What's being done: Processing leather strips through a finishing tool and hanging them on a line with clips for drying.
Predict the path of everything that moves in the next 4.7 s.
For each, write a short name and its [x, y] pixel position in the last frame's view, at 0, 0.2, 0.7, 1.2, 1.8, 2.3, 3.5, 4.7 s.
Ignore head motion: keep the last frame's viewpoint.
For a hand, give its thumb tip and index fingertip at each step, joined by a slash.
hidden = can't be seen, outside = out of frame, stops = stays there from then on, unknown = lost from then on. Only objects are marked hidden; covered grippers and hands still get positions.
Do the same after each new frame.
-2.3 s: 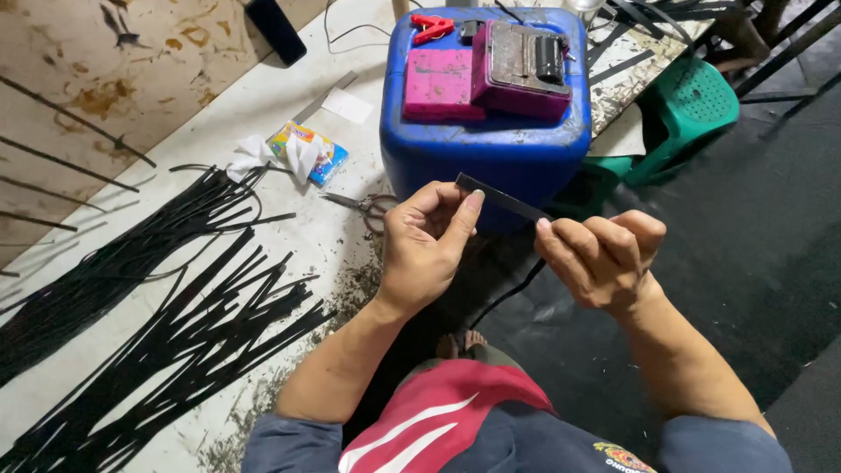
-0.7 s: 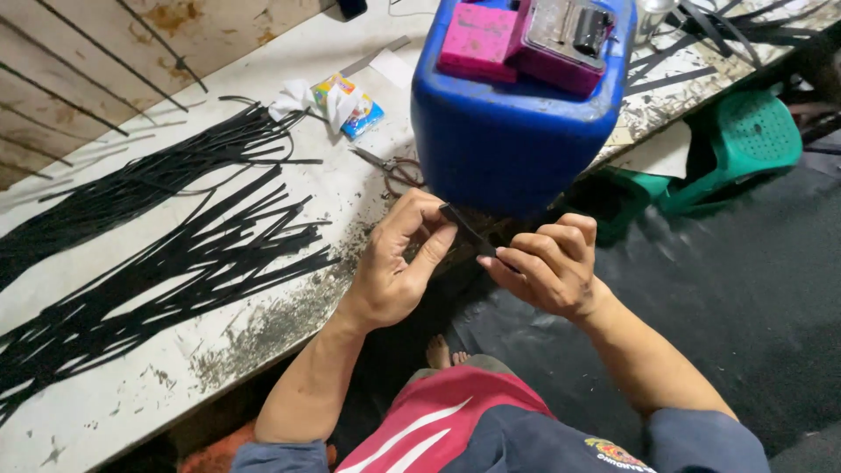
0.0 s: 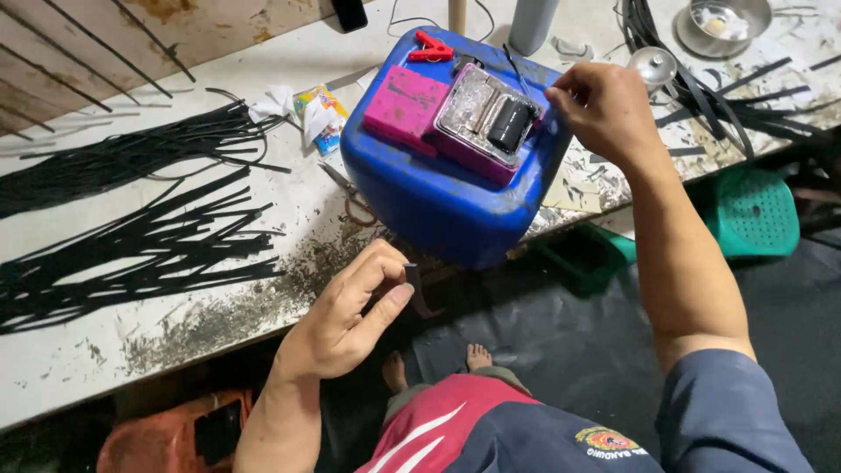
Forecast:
black leather strip: [418, 289] [453, 288] [489, 278] [491, 271] [492, 265] [509, 269] [531, 273] [516, 277]
thin metal applicator stick: [516, 71] [515, 70] [537, 63] [558, 102] [562, 121] [569, 179] [557, 204] [570, 201]
left hand: [405, 290]/[400, 294] [441, 283]/[436, 285] [476, 266]/[470, 273] [483, 269]/[476, 276] [484, 264]/[475, 270] [501, 271]/[494, 278] [523, 277]/[515, 283] [507, 279]/[500, 285]
right hand: [551, 93]/[556, 98] [527, 93]/[548, 99] [553, 88]/[566, 101] [576, 126]/[578, 127] [584, 136]/[584, 134] [578, 196]/[578, 194] [571, 224]/[570, 229] [590, 217]/[590, 220]

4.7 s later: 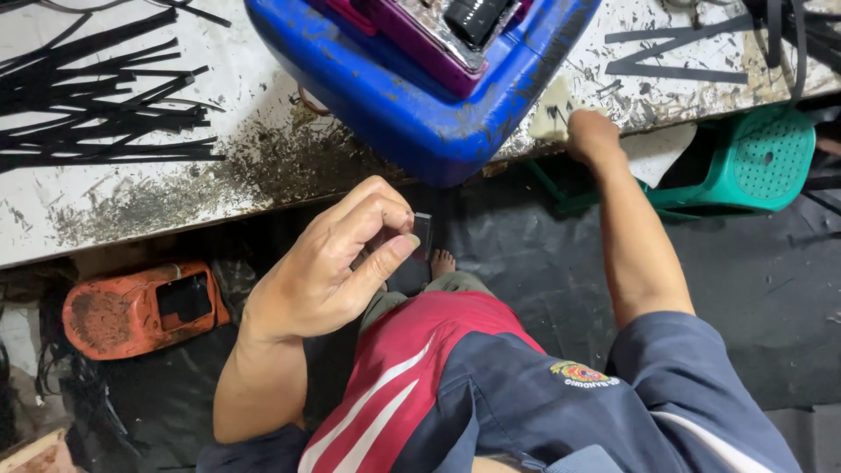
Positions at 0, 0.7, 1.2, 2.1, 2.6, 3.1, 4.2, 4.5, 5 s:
black leather strip: [422, 236] [370, 223] [357, 218] [339, 242] [337, 248] [336, 248] [354, 227] [360, 226] [357, 233]
thin metal applicator stick: [561, 117] [574, 16] [548, 14] [419, 157] [415, 169] [410, 166] [532, 0] [526, 16] [517, 5]
left hand: [409, 238]/[401, 243] [359, 217]/[358, 218] [346, 215]/[345, 217] [325, 211]/[327, 224] [320, 225]/[326, 232] [320, 226]/[323, 239] [337, 212]/[350, 229] stops
right hand: [579, 140]/[578, 143] [603, 50]/[603, 36] [579, 43]/[573, 35] [470, 164]/[459, 153] [457, 170]/[447, 158] [453, 168]/[445, 160] [567, 32]/[557, 25] [557, 42]/[549, 37] [550, 34]/[539, 26]

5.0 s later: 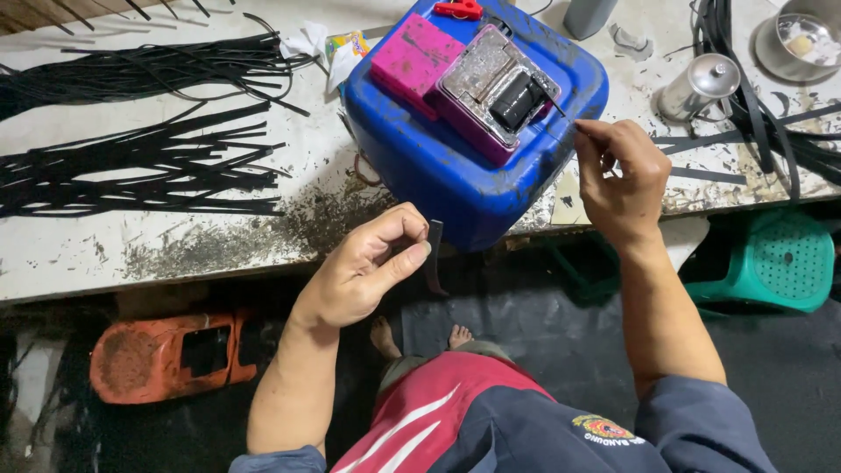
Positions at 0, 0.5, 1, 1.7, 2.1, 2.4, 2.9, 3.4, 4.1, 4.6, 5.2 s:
black leather strip: [432, 258] [427, 259] [429, 258] [444, 261] [449, 268] [452, 270] [463, 268] [461, 267] [396, 259] [362, 245] [307, 270]
thin metal applicator stick: [559, 109] [559, 125] [598, 119] [589, 206] [568, 226] [571, 227] [573, 226] [575, 214] hidden hidden hidden
left hand: [422, 244]/[430, 258] [418, 246]/[424, 259] [419, 247]/[425, 260] [436, 260]/[429, 271] [441, 266]/[432, 279] [443, 268]/[438, 279] [456, 269]/[451, 279] [451, 265]/[446, 271] [386, 266]/[383, 277] [292, 301]/[295, 315] [228, 347]/[231, 354]
right hand: [583, 129]/[576, 123] [579, 146]/[574, 139] [619, 143]/[613, 137] [602, 218]/[601, 211] [577, 245]/[579, 252] [582, 243]/[572, 246] [586, 239]/[584, 242] [582, 223]/[581, 224] [459, 297]/[482, 297] [378, 310]/[412, 303] [357, 317]/[379, 313]

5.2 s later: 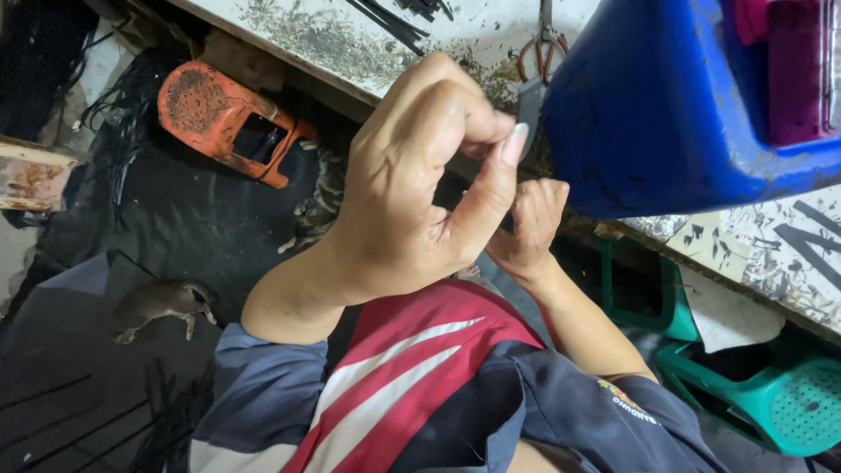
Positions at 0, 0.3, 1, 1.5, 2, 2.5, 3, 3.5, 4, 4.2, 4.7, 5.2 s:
black leather strip: [530, 116] [468, 150] [279, 211] [135, 221] [20, 95] outside outside outside hidden hidden hidden hidden
left hand: [511, 136]/[491, 148] [440, 142]/[423, 151] [73, 232]/[76, 263] outside outside outside outside outside unknown
right hand: [489, 198]/[508, 209] [475, 202]/[489, 212] [430, 194]/[441, 196] [326, 161]/[332, 169] [161, 7]/[166, 24] outside outside outside unknown

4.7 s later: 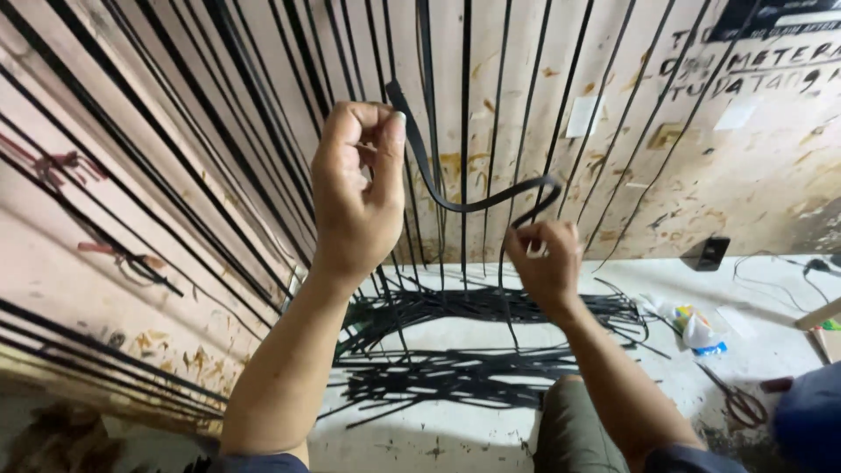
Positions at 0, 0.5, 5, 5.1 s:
black leather strip: [506, 194] [533, 163] [374, 82] [374, 82]
left hand: [396, 126]/[402, 133] [481, 43]/[482, 51] [409, 141]/[387, 96] [423, 179]/[396, 129]
right hand: [514, 231]/[516, 240] [503, 261]/[512, 268] unknown

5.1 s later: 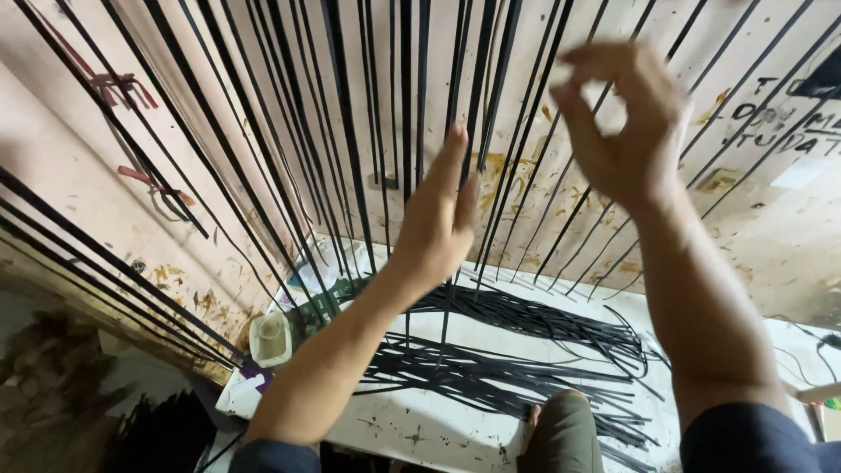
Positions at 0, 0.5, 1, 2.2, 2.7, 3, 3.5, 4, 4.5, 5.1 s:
black leather strip: hidden hidden hidden hidden hidden hidden hidden hidden [705, 469] outside
left hand: [476, 176]/[462, 120] [462, 321]/[465, 307] [497, 406]/[497, 391] outside outside outside outside outside outside/[702, 466] outside
right hand: [566, 76]/[571, 86] [493, 260]/[498, 268] [512, 430]/[509, 429] outside outside [612, 453]/[612, 447] [591, 445]/[581, 435] [617, 451]/[607, 443] [706, 470]/[704, 463] outside/[761, 471]

